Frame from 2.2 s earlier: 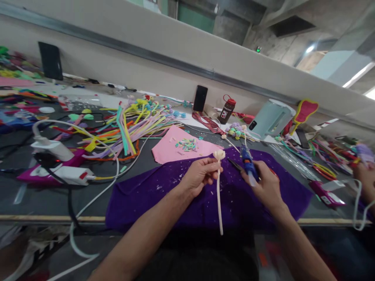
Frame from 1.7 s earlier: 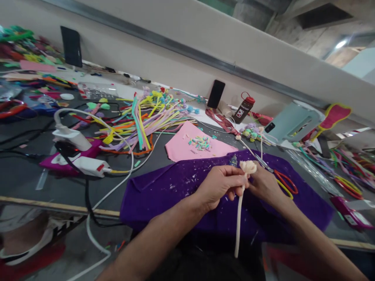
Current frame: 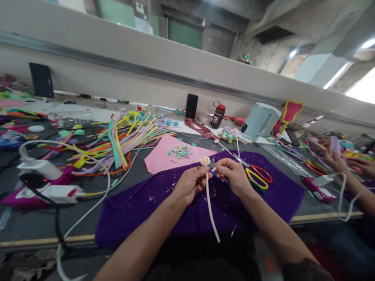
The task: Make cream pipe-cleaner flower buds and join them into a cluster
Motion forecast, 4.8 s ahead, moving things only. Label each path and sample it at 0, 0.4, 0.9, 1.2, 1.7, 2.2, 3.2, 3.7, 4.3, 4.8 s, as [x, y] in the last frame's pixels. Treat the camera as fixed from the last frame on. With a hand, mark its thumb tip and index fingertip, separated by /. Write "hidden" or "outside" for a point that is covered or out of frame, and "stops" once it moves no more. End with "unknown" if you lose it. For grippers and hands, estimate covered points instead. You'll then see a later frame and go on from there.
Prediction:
cream pipe-cleaner flower bud with stem: [207, 183] [210, 184] [209, 185] [209, 184] [208, 188] [209, 191] [209, 194] [208, 195] [205, 192] [205, 188]
small pipe-cleaner snippet: [213, 169] [212, 171] [214, 172] [215, 173] [215, 175] [218, 179] [221, 178] hidden hidden hidden
left hand: [209, 169]/[210, 172] [212, 170]/[212, 178] [214, 171]/[213, 180] [214, 172]/[213, 180] [213, 175]/[211, 184] [216, 179]/[213, 188] [219, 184]/[220, 189] [219, 183]/[218, 190] [216, 182]/[215, 186] [215, 179]/[216, 184]
right hand: [218, 167]/[217, 167] [216, 170]/[215, 169] [217, 173]/[215, 175] [219, 173]/[217, 176] [221, 176]/[219, 171] [224, 180]/[222, 181] [229, 180]/[223, 180] [229, 179]/[222, 180] [231, 176]/[223, 173] [229, 171]/[224, 168]

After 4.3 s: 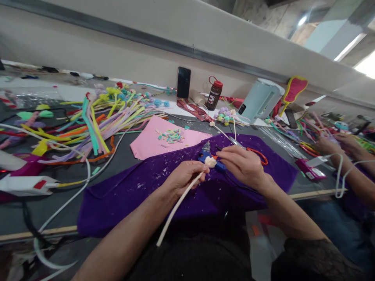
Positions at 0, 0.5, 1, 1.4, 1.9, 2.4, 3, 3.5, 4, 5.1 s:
cream pipe-cleaner flower bud with stem: [196, 179] [197, 175] [200, 177] [207, 172] [206, 171] [215, 172] [215, 173] [217, 174] [211, 173] [206, 172]
left hand: [208, 168]/[208, 172] [207, 165]/[208, 170] [210, 166]/[209, 171] [212, 170]/[213, 166] [209, 168]/[211, 164] [206, 162]/[206, 161] [209, 165]/[207, 170] [208, 162]/[204, 171] [209, 166]/[208, 162] [207, 162]/[207, 166]
right hand: [225, 162]/[216, 158] [223, 156]/[217, 153] [225, 159]/[219, 156] [214, 177]/[210, 173] [206, 173]/[203, 176] [216, 166]/[214, 166] [213, 165]/[213, 168] [214, 167]/[215, 170] [207, 167]/[208, 171] [205, 177]/[205, 187]

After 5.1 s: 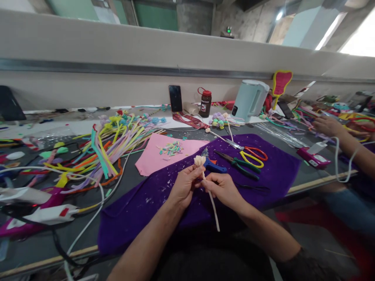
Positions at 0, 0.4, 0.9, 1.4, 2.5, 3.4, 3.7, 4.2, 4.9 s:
cream pipe-cleaner flower bud with stem: [204, 178] [206, 178] [208, 181] [207, 180] [210, 185] [203, 182] [204, 183] [198, 182] [205, 177]
left hand: [204, 168]/[205, 172] [204, 169]/[205, 170] [209, 173]/[208, 174] [206, 170]/[206, 174] [212, 178]/[212, 183] [207, 171]/[210, 178] [208, 172]/[211, 179] [205, 171]/[205, 174] [199, 164]/[205, 165]
right hand: [204, 182]/[207, 192] [205, 179]/[203, 181] [206, 179]/[206, 184] [205, 177]/[206, 183] [216, 176]/[215, 175] [217, 170]/[212, 168] [221, 164]/[214, 161] [214, 171]/[208, 168] [203, 174]/[203, 178]

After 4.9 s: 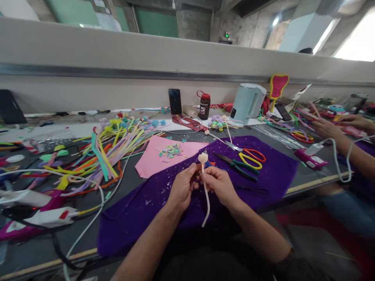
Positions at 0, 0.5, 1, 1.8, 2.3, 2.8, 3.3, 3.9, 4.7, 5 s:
cream pipe-cleaner flower bud with stem: [204, 179] [203, 181] [210, 178] [213, 174] [214, 172] [211, 169] [218, 174] [219, 170] stops
scissors with yellow and red handles: [244, 153] [244, 153] [244, 153] [243, 153] [262, 149] [227, 160] [230, 184] stops
left hand: [198, 166]/[204, 167] [204, 171]/[203, 174] [210, 168]/[210, 170] [215, 163]/[213, 166] [214, 163]/[211, 166] [209, 160]/[208, 163] [218, 169]/[221, 168] stops
right hand: [202, 175]/[202, 180] [201, 181]/[203, 185] [217, 179]/[213, 182] [253, 158]/[247, 148] [268, 156]/[267, 137] [222, 173]/[224, 143] [226, 198]/[232, 170] [226, 195]/[230, 169] [226, 192]/[231, 168] [228, 193]/[231, 169]

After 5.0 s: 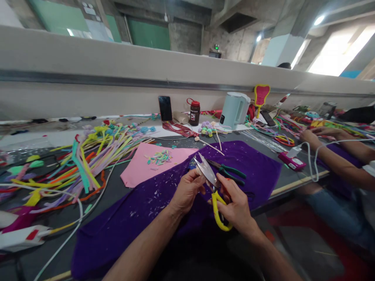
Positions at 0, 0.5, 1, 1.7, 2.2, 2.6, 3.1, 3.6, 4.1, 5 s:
scissors with yellow and red handles: [216, 190] [218, 190] [224, 190] [221, 192] [221, 191] stops
left hand: [207, 177]/[209, 176] [206, 176]/[209, 175] [206, 175]/[209, 176] [207, 177]/[210, 178] [207, 177]/[208, 181] [207, 176]/[208, 180] [207, 177]/[209, 181] stops
right hand: [215, 199]/[217, 174] [215, 199]/[218, 176] [220, 201]/[223, 177] stops

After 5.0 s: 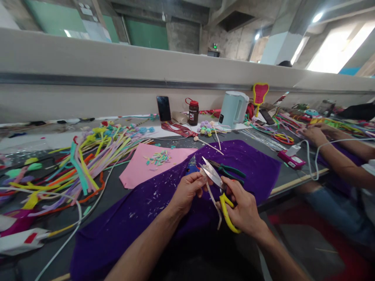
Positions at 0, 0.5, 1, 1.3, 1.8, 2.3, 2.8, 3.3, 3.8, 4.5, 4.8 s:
scissors with yellow and red handles: [223, 191] [222, 191] [223, 191] [233, 189] [223, 194] [224, 194] [224, 194] [225, 193] [224, 175] [222, 182] [224, 184]
left hand: [208, 179]/[211, 183] [208, 180]/[211, 184] [208, 180]/[211, 184] [207, 178]/[210, 181] [207, 178]/[210, 183] [208, 179]/[210, 185] [208, 180]/[211, 187] [208, 180]/[212, 182] [206, 181]/[211, 181] [208, 187]/[209, 178] [205, 182]/[206, 179]
right hand: [220, 202]/[222, 178] [220, 200]/[223, 178] [221, 200]/[223, 179] [228, 200]/[231, 178] [221, 204]/[224, 182] [220, 203]/[224, 181] [221, 203]/[223, 181] [222, 204]/[224, 182] [214, 189]/[218, 169] [207, 191]/[215, 172] [212, 195]/[220, 172]

